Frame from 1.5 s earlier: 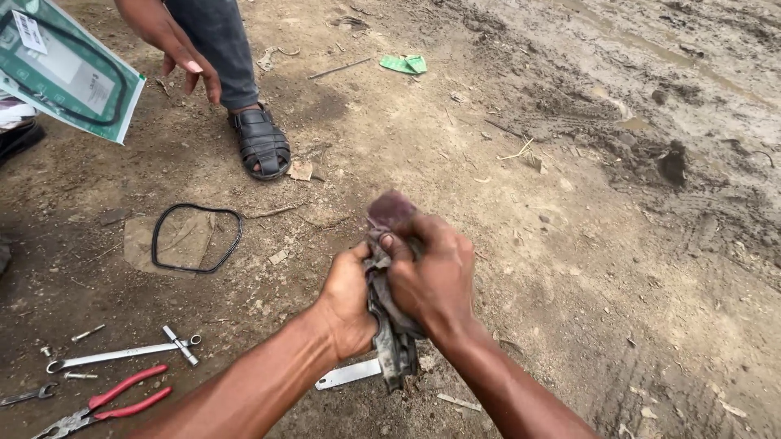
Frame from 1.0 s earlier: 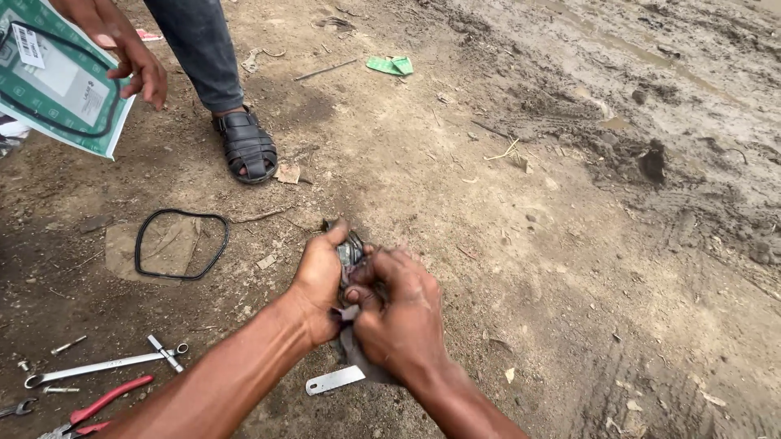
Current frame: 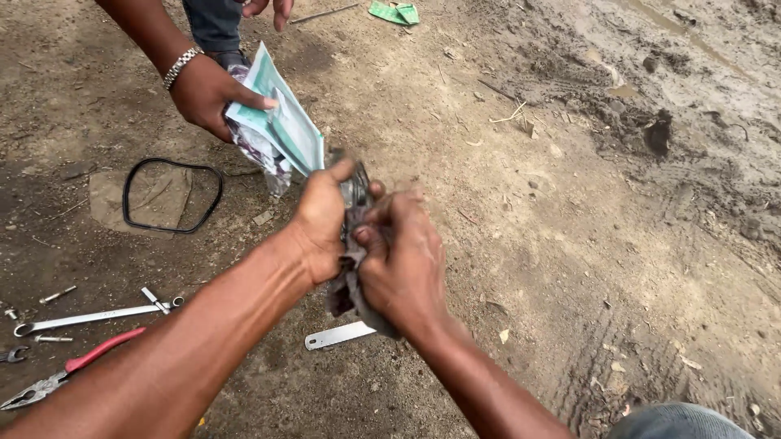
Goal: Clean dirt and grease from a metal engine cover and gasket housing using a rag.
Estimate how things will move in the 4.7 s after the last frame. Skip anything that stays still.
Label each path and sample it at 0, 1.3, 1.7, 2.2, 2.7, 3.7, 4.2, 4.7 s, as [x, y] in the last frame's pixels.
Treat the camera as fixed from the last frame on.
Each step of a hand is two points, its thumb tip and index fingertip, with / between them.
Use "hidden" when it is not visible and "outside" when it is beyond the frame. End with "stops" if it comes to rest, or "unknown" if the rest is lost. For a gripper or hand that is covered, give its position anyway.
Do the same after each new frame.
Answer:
metal gasket housing frame: [355, 201] [349, 253] [363, 261] [367, 237] [353, 239] [346, 263] [332, 245] [360, 239]
dirty grey rag: [360, 287] [409, 331] [404, 315] [379, 331] [369, 367] [378, 375] [352, 330] [377, 335]
left hand: [345, 166]/[370, 195] [293, 165]/[349, 189] [339, 171]/[389, 220] [352, 181]/[391, 223] [334, 167]/[374, 216] [321, 196]/[360, 226] [287, 158]/[348, 200] [343, 156]/[395, 211]
right hand: [376, 214]/[375, 210] [387, 286]/[397, 266] [393, 248]/[412, 231] [367, 294]/[370, 274] [355, 315]/[354, 294] [370, 317]/[361, 297] [370, 342]/[344, 325] [371, 277]/[376, 270]

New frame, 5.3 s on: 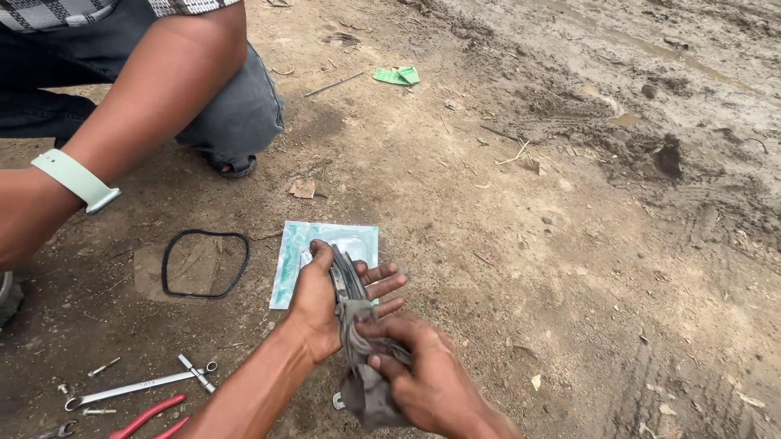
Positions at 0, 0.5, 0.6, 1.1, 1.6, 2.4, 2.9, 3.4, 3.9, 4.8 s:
metal gasket housing frame: [347, 287] [356, 300] [366, 290] [380, 283] [384, 282] [421, 287] [447, 310] [430, 320] [424, 331] [409, 364]
dirty grey rag: [369, 372] [389, 376] [394, 372] [432, 346] [456, 334] [363, 308] [392, 357] [401, 367] [404, 382] [362, 389]
left hand: [321, 247]/[363, 270] [318, 246]/[382, 270] [337, 241]/[390, 266] [405, 269]/[421, 300] [290, 236]/[358, 271] [336, 270]/[379, 280] [361, 294]/[399, 309] [346, 301]/[384, 318] [344, 302]/[387, 315] [335, 297]/[373, 327]
right hand: [377, 356]/[368, 332] [371, 350]/[390, 307] [379, 341]/[388, 313] [453, 306]/[431, 282] [469, 285]/[448, 255] [365, 310]/[364, 291] [397, 329]/[393, 297] [407, 350]/[388, 326] [416, 364]/[388, 340] [386, 402]/[361, 380]

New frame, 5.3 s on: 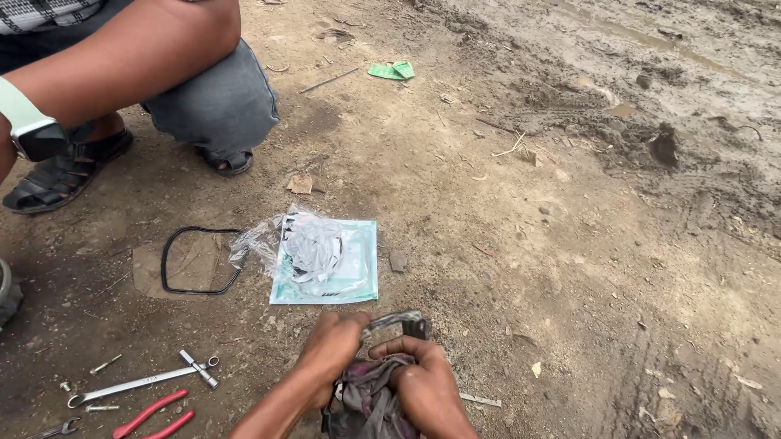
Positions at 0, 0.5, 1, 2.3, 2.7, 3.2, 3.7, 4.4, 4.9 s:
metal gasket housing frame: [390, 335] [403, 317] [372, 310] [397, 275] [390, 278] [415, 317] [388, 321] [375, 296] [378, 281]
dirty grey rag: [370, 396] [356, 362] [396, 340] [377, 331] [371, 327] [394, 393] [401, 357] [398, 342] [386, 328]
left hand: [370, 315]/[362, 331] [347, 279]/[374, 313] [347, 240]/[362, 281] [318, 236]/[355, 256] [324, 231]/[352, 250] [353, 257]/[384, 267] [314, 280]/[362, 281] [298, 278]/[347, 276] [340, 277]/[366, 287]
right hand: [404, 377]/[386, 353] [365, 345]/[357, 327] [408, 313]/[398, 309] [409, 305]/[408, 276] [388, 316]/[388, 284] [407, 295]/[383, 336] [390, 298]/[366, 300] [361, 314]/[385, 258] [393, 273]/[431, 246]

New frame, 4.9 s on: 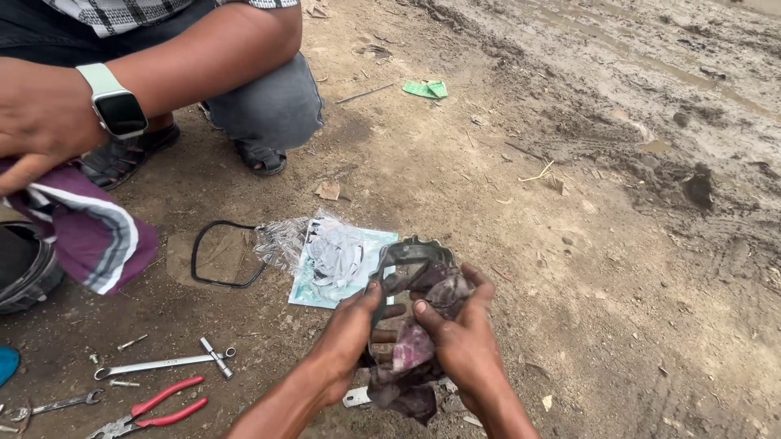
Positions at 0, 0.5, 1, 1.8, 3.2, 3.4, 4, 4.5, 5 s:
metal gasket housing frame: [409, 299] [416, 263] [419, 262] [424, 297] [415, 298] [420, 319] [427, 338] [411, 317] [413, 293]
dirty grey rag: [415, 348] [379, 321] [387, 334] [377, 370] [417, 347] [376, 399] [354, 398] [368, 386] [379, 381]
left hand: [373, 291]/[395, 303] [355, 242]/[389, 255] [372, 234]/[392, 255] [413, 262]/[405, 283] [392, 269]/[402, 264] [418, 288]/[422, 288] [381, 315]/[382, 322] [360, 303]/[369, 297] [358, 332]/[365, 330]
right hand: [427, 294]/[465, 269] [401, 356]/[381, 330] [391, 336]/[396, 302] [374, 390]/[384, 337] [405, 344]/[399, 327] [366, 366]/[370, 344] [366, 340]/[376, 330] [381, 329]/[393, 305] [403, 339]/[404, 306]

